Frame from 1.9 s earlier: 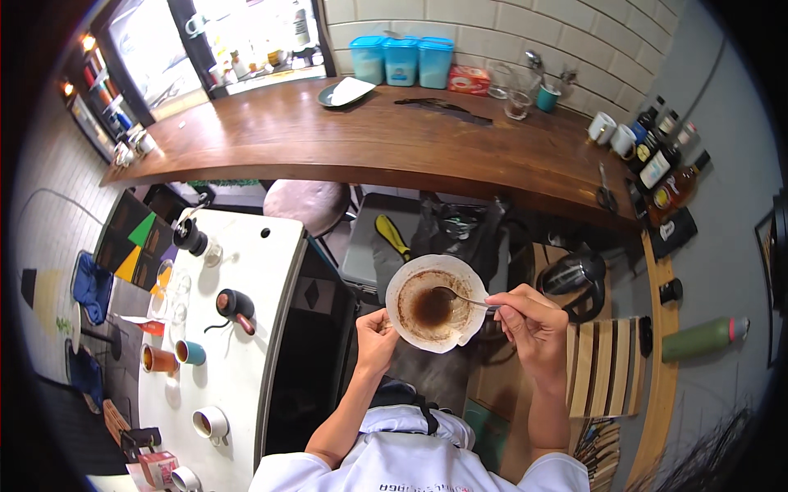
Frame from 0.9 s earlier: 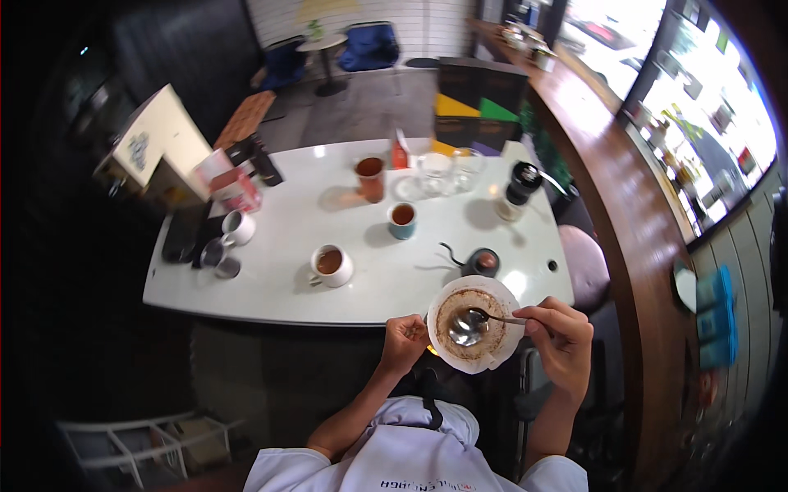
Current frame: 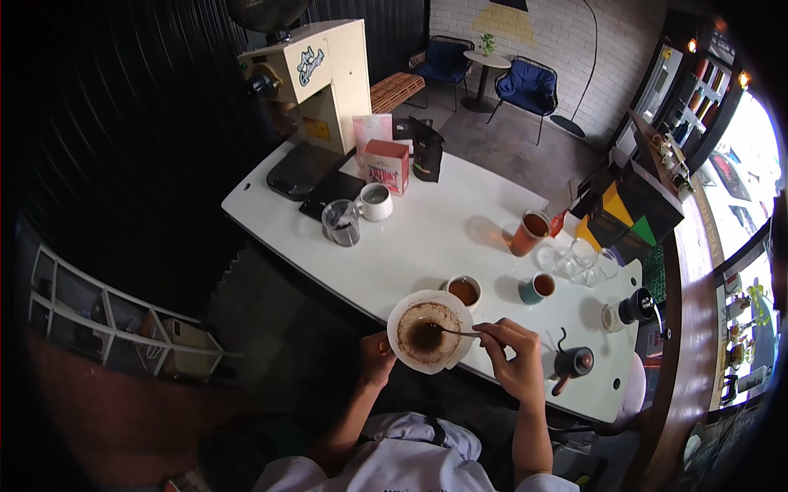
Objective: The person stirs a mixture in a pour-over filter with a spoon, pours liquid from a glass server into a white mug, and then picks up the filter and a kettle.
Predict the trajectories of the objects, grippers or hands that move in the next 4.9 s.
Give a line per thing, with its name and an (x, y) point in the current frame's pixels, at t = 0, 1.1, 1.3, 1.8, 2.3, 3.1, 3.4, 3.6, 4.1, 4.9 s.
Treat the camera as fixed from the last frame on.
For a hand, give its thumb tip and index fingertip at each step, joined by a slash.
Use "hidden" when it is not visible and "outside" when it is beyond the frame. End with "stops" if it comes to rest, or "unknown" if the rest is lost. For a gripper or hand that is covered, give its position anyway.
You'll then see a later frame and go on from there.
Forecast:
pour-over dripper with paper filter: (430, 331) (397, 259) (401, 261) (402, 261) (396, 257) (394, 251) (392, 251) (392, 251) (388, 249) (385, 248)
metal spoon: (454, 332) (372, 203) (373, 193) (385, 216) (408, 211) stops
glass server: hidden (363, 257) (369, 261) (365, 255) (370, 254) (379, 257) (388, 255) stops
white mug: (463, 293) (463, 293) (463, 293) (463, 293) (463, 293) (461, 308) (458, 308) (454, 306) (445, 303) (444, 305)
left hand: (404, 339)/(402, 342) (379, 274)/(373, 273) (379, 276)/(380, 271) (383, 274)/(369, 280) (376, 270)/(378, 265) (376, 273)/(372, 278) (364, 266)/(364, 270) (363, 267)/(359, 255) (383, 276)/(378, 241) (392, 272)/(386, 242)
right hand: (485, 335)/(479, 326) (417, 246)/(414, 242) (420, 239)/(418, 234) (431, 249)/(430, 251) (438, 316)/(437, 319) (443, 324)/(438, 328) (446, 328)/(438, 334) (442, 329)/(432, 333) (431, 323)/(421, 326) (428, 324)/(420, 328)

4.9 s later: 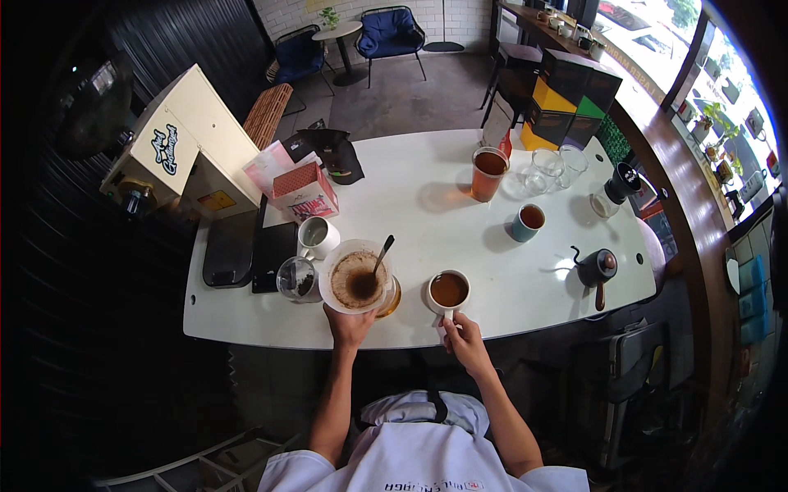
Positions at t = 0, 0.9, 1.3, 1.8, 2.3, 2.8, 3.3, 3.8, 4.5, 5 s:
pour-over dripper with paper filter: (357, 277) (361, 275) (359, 275) (344, 261) (338, 253) (353, 266) (339, 258) (339, 256) (377, 253) (427, 273)
white mug: (448, 293) (448, 291) (448, 292) (442, 291) (441, 292) (440, 291) (433, 291) (426, 290) (425, 291) hidden
left hand: (380, 296)/(355, 272) (386, 290)/(349, 265) (386, 292)/(348, 265) (379, 281)/(344, 250) (377, 277)/(340, 243) (383, 286)/(340, 248) (375, 279)/(334, 241) (377, 282)/(327, 238) (410, 286)/(360, 227) (447, 299)/(401, 242)
right hand: (446, 319)/(440, 327) (444, 317)/(442, 323) (443, 316)/(440, 323) (436, 317)/(433, 323) (435, 317)/(433, 323) (434, 317)/(432, 322) (430, 315)/(429, 323) (421, 312)/(420, 322) (417, 313)/(415, 321) (419, 324)/(420, 316)

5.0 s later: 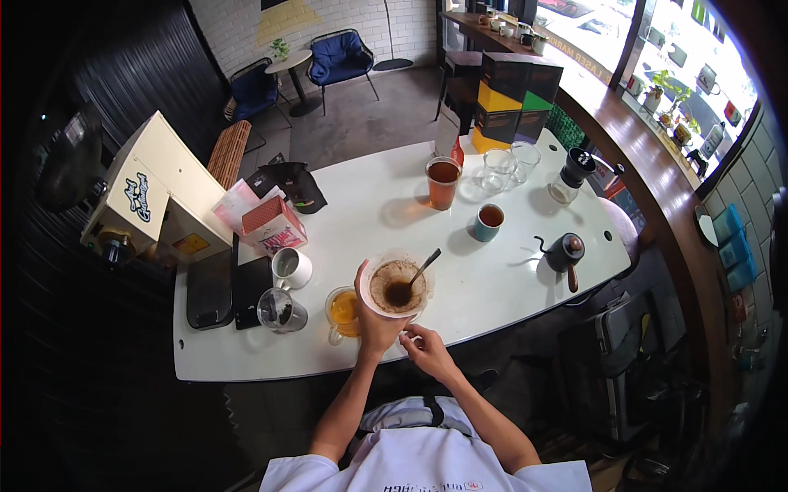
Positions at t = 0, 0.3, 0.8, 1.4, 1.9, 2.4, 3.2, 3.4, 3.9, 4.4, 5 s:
pour-over dripper with paper filter: (396, 285) (397, 286) (405, 288) (415, 293) stops
glass server: (346, 311) (346, 311) (346, 311) (346, 311) (329, 322) (334, 352) outside outside outside outside outside
left hand: (421, 308)/(368, 261) (417, 306)/(371, 268) (423, 308)/(406, 289) (371, 339)/(344, 317) (346, 327)/(344, 330) (355, 339)/(357, 355) (376, 490)/outside outside outside outside outside
right hand: (400, 337)/(400, 329) (398, 334)/(403, 335) (409, 333)/(416, 337) (419, 336)/(428, 334) (385, 358)/(397, 362) (387, 347)/(398, 350) (349, 440)/(345, 437) (375, 469)/(364, 468) outside outside outside

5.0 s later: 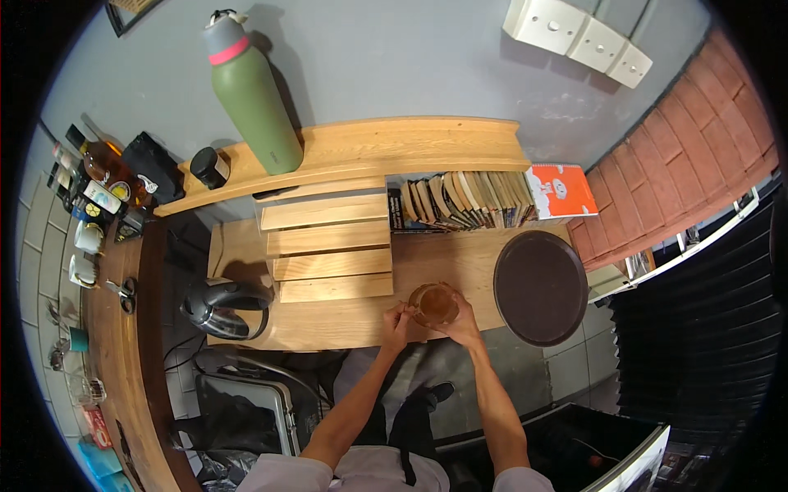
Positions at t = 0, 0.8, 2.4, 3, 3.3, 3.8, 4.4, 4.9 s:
glass server: (432, 306) (438, 301) (552, 394) outside outside outside outside outside
left hand: (409, 308)/(407, 319) (434, 324)/(432, 318) (502, 371)/(503, 371) outside outside outside outside outside
right hand: (427, 324)/(440, 287) (442, 326)/(463, 307) (546, 417)/(545, 442) outside outside outside outside outside

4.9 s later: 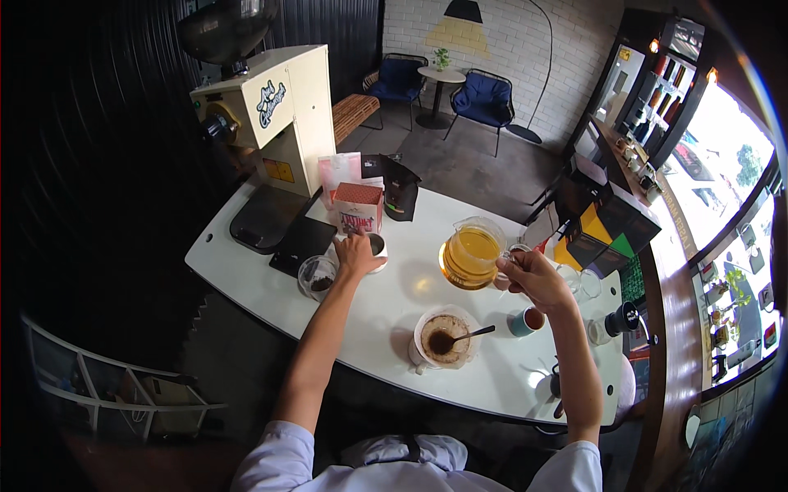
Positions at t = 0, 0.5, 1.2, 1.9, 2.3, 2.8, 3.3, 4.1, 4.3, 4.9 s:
glass server: (473, 253) (476, 248) (408, 340) (384, 365) (384, 363) (389, 365) (393, 370) (395, 398) (401, 422) (441, 470)
white mug: (373, 250) (390, 269) (361, 324) (366, 329) (372, 330) (374, 331) (376, 332) (367, 356) (377, 375) (417, 424)
left hand: (382, 261)/(359, 234) (401, 291)/(382, 249) (368, 348)/(367, 310) (372, 352)/(372, 311) (366, 351)/(367, 314) (359, 337)/(358, 331) (362, 332)/(356, 340) (353, 342)/(339, 350) (362, 358)/(350, 368) (401, 407)/(384, 412)
right hand: (497, 262)/(503, 278) (500, 260)/(509, 286) (418, 373)/(422, 398) (387, 395)/(381, 412) (390, 391)/(383, 406) (395, 389)/(390, 410) (397, 393)/(391, 412) (401, 426)/(400, 449) (405, 448)/(401, 469) (448, 488)/outside

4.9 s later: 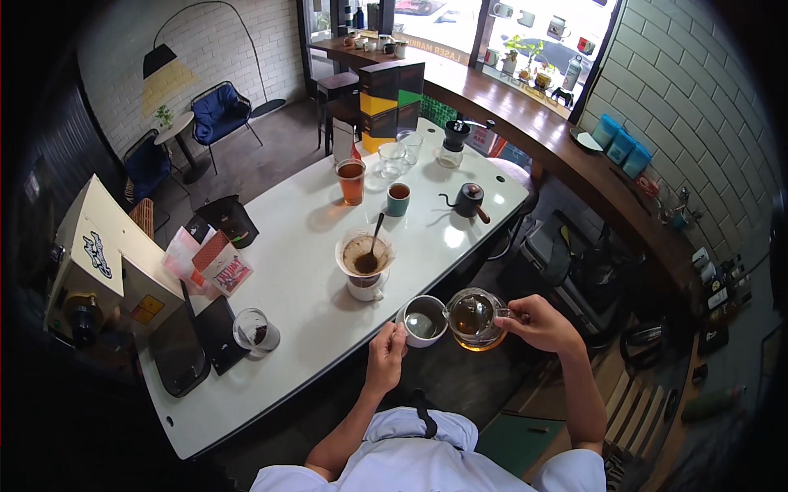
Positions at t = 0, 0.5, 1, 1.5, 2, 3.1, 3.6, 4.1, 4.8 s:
glass server: (477, 320) (499, 310) (502, 303) (509, 298) (508, 297) (506, 295) (504, 298) (498, 298) (488, 295)
white mug: (424, 320) (448, 320) (451, 317) (455, 316) (458, 315) (462, 314) (461, 315) (457, 315) (449, 316)
left hand: (402, 327)/(399, 346) (426, 326)/(428, 345) (429, 324)/(433, 342) (434, 322)/(438, 340) (436, 320)/(440, 339) (442, 319)/(445, 337) (442, 320)/(445, 337) (437, 321)/(439, 338) (429, 321)/(432, 339)
right hand: (496, 320)/(512, 328) (511, 308)/(525, 305) (514, 301)/(528, 294) (517, 297)/(533, 290) (516, 295)/(533, 289) (511, 297)/(520, 282) (512, 298)/(512, 289) (507, 296)/(502, 289) (501, 294)/(497, 289)

